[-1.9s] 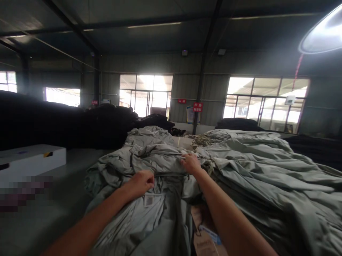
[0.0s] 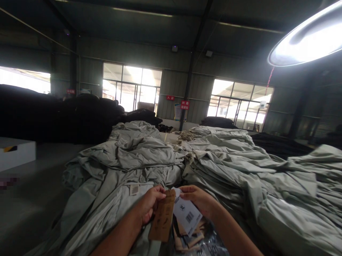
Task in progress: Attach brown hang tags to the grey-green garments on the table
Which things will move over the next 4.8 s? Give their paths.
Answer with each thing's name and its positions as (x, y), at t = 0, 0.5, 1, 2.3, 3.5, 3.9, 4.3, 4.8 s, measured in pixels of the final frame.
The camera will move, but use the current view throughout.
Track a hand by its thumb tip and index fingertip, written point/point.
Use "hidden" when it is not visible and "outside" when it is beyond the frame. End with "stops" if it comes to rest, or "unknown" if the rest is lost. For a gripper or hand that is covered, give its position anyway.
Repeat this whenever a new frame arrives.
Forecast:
grey-green garment: (122, 217) (122, 217) (123, 207) (124, 200) (132, 193) stops
brown and white hang tag set: (172, 215) (164, 219) (158, 210) hidden (154, 195) (150, 192) stops
left hand: (167, 198)/(164, 193) (149, 193)/(150, 193) (132, 185)/(139, 181) (137, 175)/(136, 177) (144, 166)/(143, 166) (145, 168)/(143, 171) (141, 170)/(136, 169) (141, 172)/(141, 175)
right hand: (179, 197)/(175, 196) (158, 189)/(162, 192) (153, 184)/(149, 184) (142, 187)/(141, 188) (145, 166)/(147, 170) (143, 171)/(145, 175) (142, 171)/(141, 170) (141, 170)/(141, 168)

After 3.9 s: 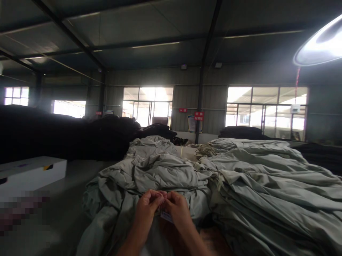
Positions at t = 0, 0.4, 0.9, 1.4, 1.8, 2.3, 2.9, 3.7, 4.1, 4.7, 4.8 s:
brown and white hang tag set: (172, 231) (169, 232) (169, 233) (169, 234) (177, 229) (177, 227) (166, 231) (157, 226) (164, 233) (166, 228) (165, 228)
left hand: (163, 196)/(162, 199) (159, 197)/(154, 195) (159, 200)/(160, 204) (161, 200)/(159, 207) (163, 208)/(159, 215) (158, 215)/(157, 210) (159, 217)/(156, 212) (158, 208)/(159, 199) (162, 212)/(165, 204) (163, 190)/(162, 205) (162, 197)/(159, 204)
right hand: (161, 198)/(164, 204) (160, 198)/(160, 196) (160, 198)/(159, 195) (160, 197)/(161, 201) (174, 185)/(175, 191) (173, 185)/(175, 191) (172, 185)/(173, 191) (173, 187)/(174, 192) (172, 187)/(174, 192) (165, 194)/(165, 201) (161, 198)/(162, 203)

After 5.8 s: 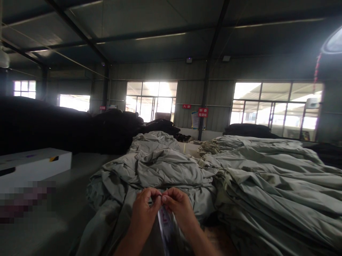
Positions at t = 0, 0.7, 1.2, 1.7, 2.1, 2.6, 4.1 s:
grey-green garment: (154, 238) (154, 238) (154, 238) (154, 238) (154, 238) (154, 238) (161, 233)
left hand: (159, 196)/(160, 197) (159, 195)/(161, 198) (157, 195)/(159, 200) (158, 195)/(160, 199) (157, 194)/(159, 200) (161, 199)/(160, 199) (147, 207)/(155, 201)

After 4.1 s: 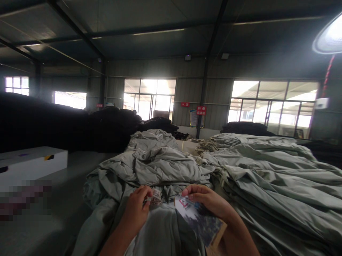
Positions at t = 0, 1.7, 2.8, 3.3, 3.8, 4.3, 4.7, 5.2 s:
grey-green garment: (158, 231) (158, 229) (154, 250) outside (164, 166) (165, 162) stops
brown and white hang tag set: hidden (192, 209) (174, 193) (178, 194) hidden hidden hidden hidden
grey-green garment: hidden hidden hidden hidden (159, 217) (159, 217) (159, 217) (158, 244)
left hand: (144, 205)/(152, 198) (148, 199)/(158, 199) (138, 210)/(153, 207) outside (144, 155)/(140, 142) (154, 172)/(158, 163) (151, 190)/(159, 178) (154, 203)/(155, 199)

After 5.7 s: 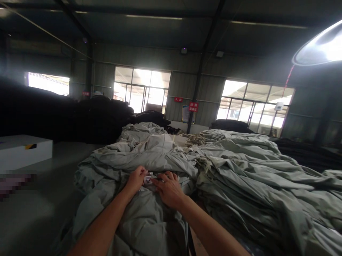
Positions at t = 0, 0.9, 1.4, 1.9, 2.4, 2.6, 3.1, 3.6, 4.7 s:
grey-green garment: (147, 213) (149, 211) (148, 209) (155, 212) (151, 208) stops
bundle of brown hang tags: (199, 244) (199, 244) (199, 244) (199, 244) (206, 238) (207, 243) (206, 245) (212, 236) (195, 205)
left hand: (146, 174)/(148, 176) (140, 175)/(144, 176) (141, 173)/(147, 176) (147, 181)/(151, 186) (185, 209)/(189, 211) (190, 219)/(190, 209) (180, 209)/(186, 209) (189, 208)/(194, 197) (175, 180)/(180, 175)
right hand: (157, 190)/(151, 181) (153, 184)/(150, 173) (153, 187)/(149, 177) (177, 190)/(171, 187) (198, 212)/(195, 205) (203, 214)/(197, 206) (191, 211)/(196, 206) (197, 216)/(198, 205) (183, 191)/(184, 181)

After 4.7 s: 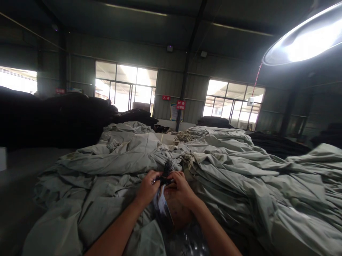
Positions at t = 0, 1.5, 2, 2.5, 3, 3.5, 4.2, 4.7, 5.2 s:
bundle of brown hang tags: (174, 205) (179, 223) (182, 227) (184, 228) (189, 228) (192, 226) (225, 226) (198, 233) (185, 228)
small stack of printed hang tags: hidden hidden hidden hidden hidden (166, 216) (174, 215) (161, 208) (153, 194)
left hand: (158, 179)/(163, 174) (170, 201)/(176, 195) (174, 218)/(179, 197) (166, 207)/(174, 198) (171, 210)/(178, 199) (166, 198)/(171, 196) (174, 193)/(178, 192) (162, 177)/(165, 181) (145, 161)/(143, 167)
right hand: (166, 190)/(166, 180) (182, 198)/(176, 194) (180, 199)/(175, 195) (175, 221)/(176, 209) (181, 221)/(180, 211) (182, 209)/(184, 212) (204, 194)/(204, 197) (183, 192)/(182, 198) (175, 183)/(175, 183)

